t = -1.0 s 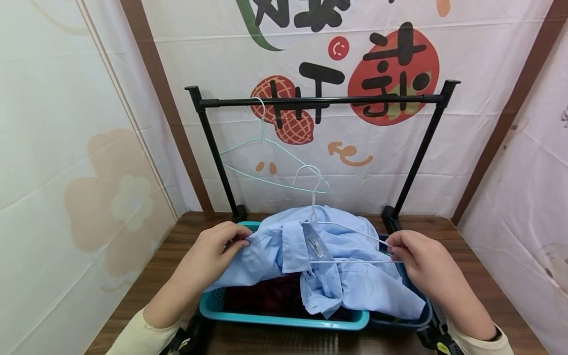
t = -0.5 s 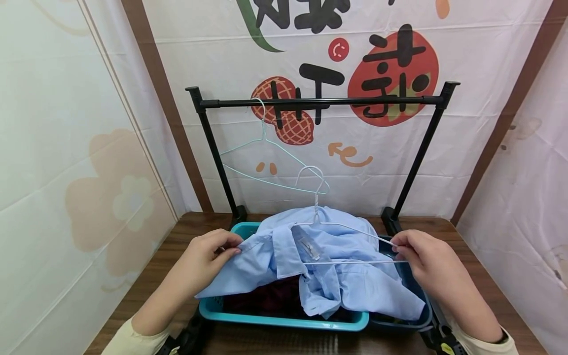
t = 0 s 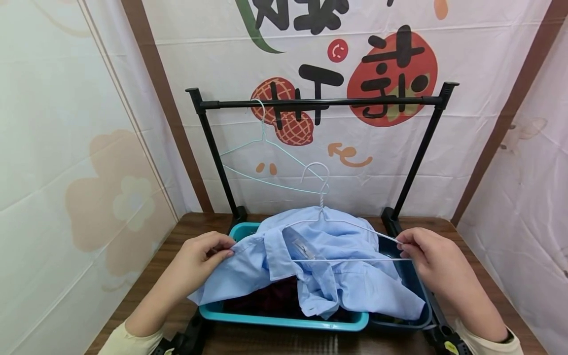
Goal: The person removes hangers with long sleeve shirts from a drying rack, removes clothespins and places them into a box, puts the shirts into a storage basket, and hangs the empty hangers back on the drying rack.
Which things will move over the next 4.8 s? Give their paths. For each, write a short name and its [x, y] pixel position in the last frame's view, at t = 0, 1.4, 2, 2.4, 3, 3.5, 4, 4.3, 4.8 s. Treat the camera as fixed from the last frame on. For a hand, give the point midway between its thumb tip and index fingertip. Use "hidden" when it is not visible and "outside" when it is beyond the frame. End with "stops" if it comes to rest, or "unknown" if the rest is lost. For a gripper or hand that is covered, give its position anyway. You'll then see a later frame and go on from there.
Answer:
white wire hanger: [323, 231] [337, 224] [341, 227] [347, 221] [351, 217] stops
left hand: [223, 250] [206, 239] [199, 237] [199, 240] [218, 257] [232, 272] [231, 260] [225, 244] [213, 206]
right hand: [390, 244] [404, 238] [410, 240] [414, 238] [417, 235] stops

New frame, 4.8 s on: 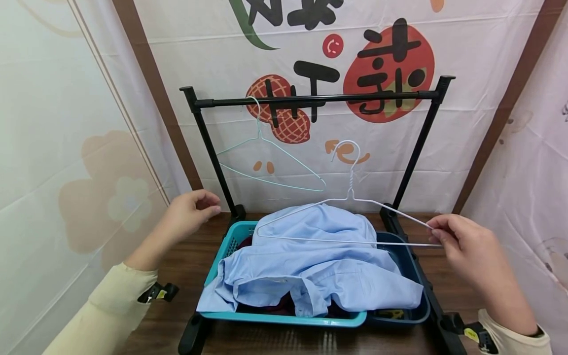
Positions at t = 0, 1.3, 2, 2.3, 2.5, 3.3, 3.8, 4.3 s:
white wire hanger: [351, 212] [353, 210] [351, 210] [353, 208] [354, 208] [369, 176] [392, 136] [383, 125]
left hand: [209, 206] [199, 152] [205, 156] [206, 158] [207, 159] [208, 163] stops
right hand: [420, 228] [423, 227] [422, 227] [424, 226] [425, 226] [440, 199] [458, 168] [447, 151]

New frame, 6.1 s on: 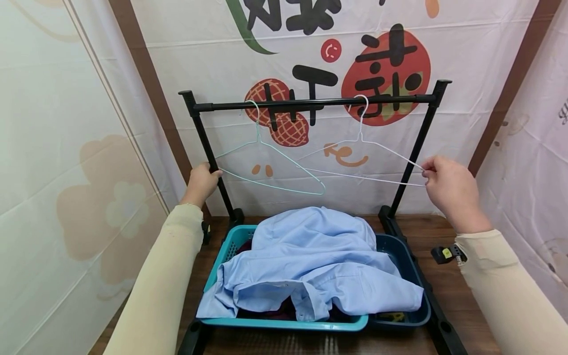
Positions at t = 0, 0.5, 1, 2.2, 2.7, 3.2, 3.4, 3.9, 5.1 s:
right hand: [412, 171] [409, 174] [405, 175] [401, 171] [405, 167] [408, 177] [404, 185] [390, 213] [371, 240]

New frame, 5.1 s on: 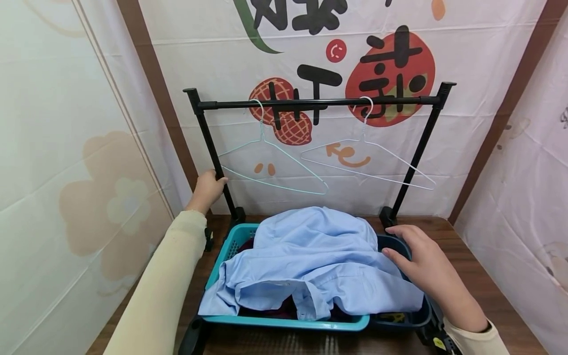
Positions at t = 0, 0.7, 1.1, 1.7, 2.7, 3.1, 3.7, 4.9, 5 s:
light blue shirt: [314, 266] [314, 266] [314, 266] [314, 266] [313, 265] [312, 265] [311, 262] [288, 252] [289, 254]
left hand: [214, 179] [207, 177] [208, 185] [219, 223] [235, 279] [238, 280] [234, 281] [259, 234] [260, 235]
right hand: [373, 240] [374, 242] [374, 245] [370, 251] [354, 268] [352, 272] [356, 251] [284, 235] [285, 239]

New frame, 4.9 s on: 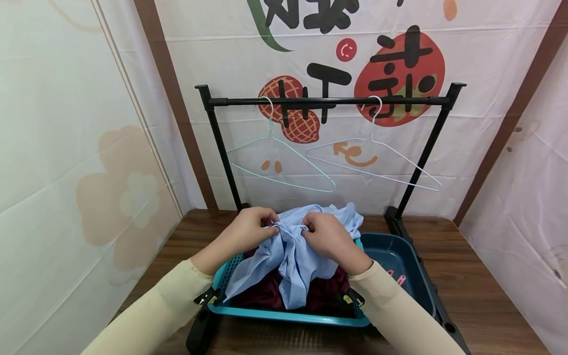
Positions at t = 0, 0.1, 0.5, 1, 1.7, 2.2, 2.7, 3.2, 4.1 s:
left hand: [267, 229] [267, 231] [267, 243] [268, 264] [266, 249] [275, 215] [275, 217] [270, 221] [265, 208]
right hand: [291, 231] [291, 235] [299, 247] [293, 262] [297, 258] [317, 216] [324, 211] [326, 223] [329, 207]

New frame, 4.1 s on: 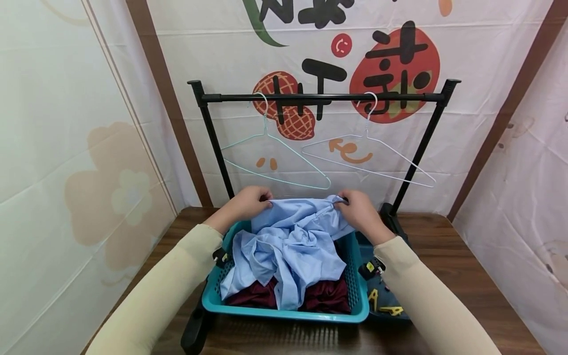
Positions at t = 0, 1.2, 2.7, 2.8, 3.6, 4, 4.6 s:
light blue shirt: [290, 247] [290, 255] [290, 261] [289, 261] [288, 266] stops
left hand: [260, 205] [240, 253] [257, 292] [257, 293] [268, 250] [269, 263] [265, 271]
right hand: [324, 204] [312, 248] [304, 286] [304, 286] [307, 237] [296, 256] [289, 274]

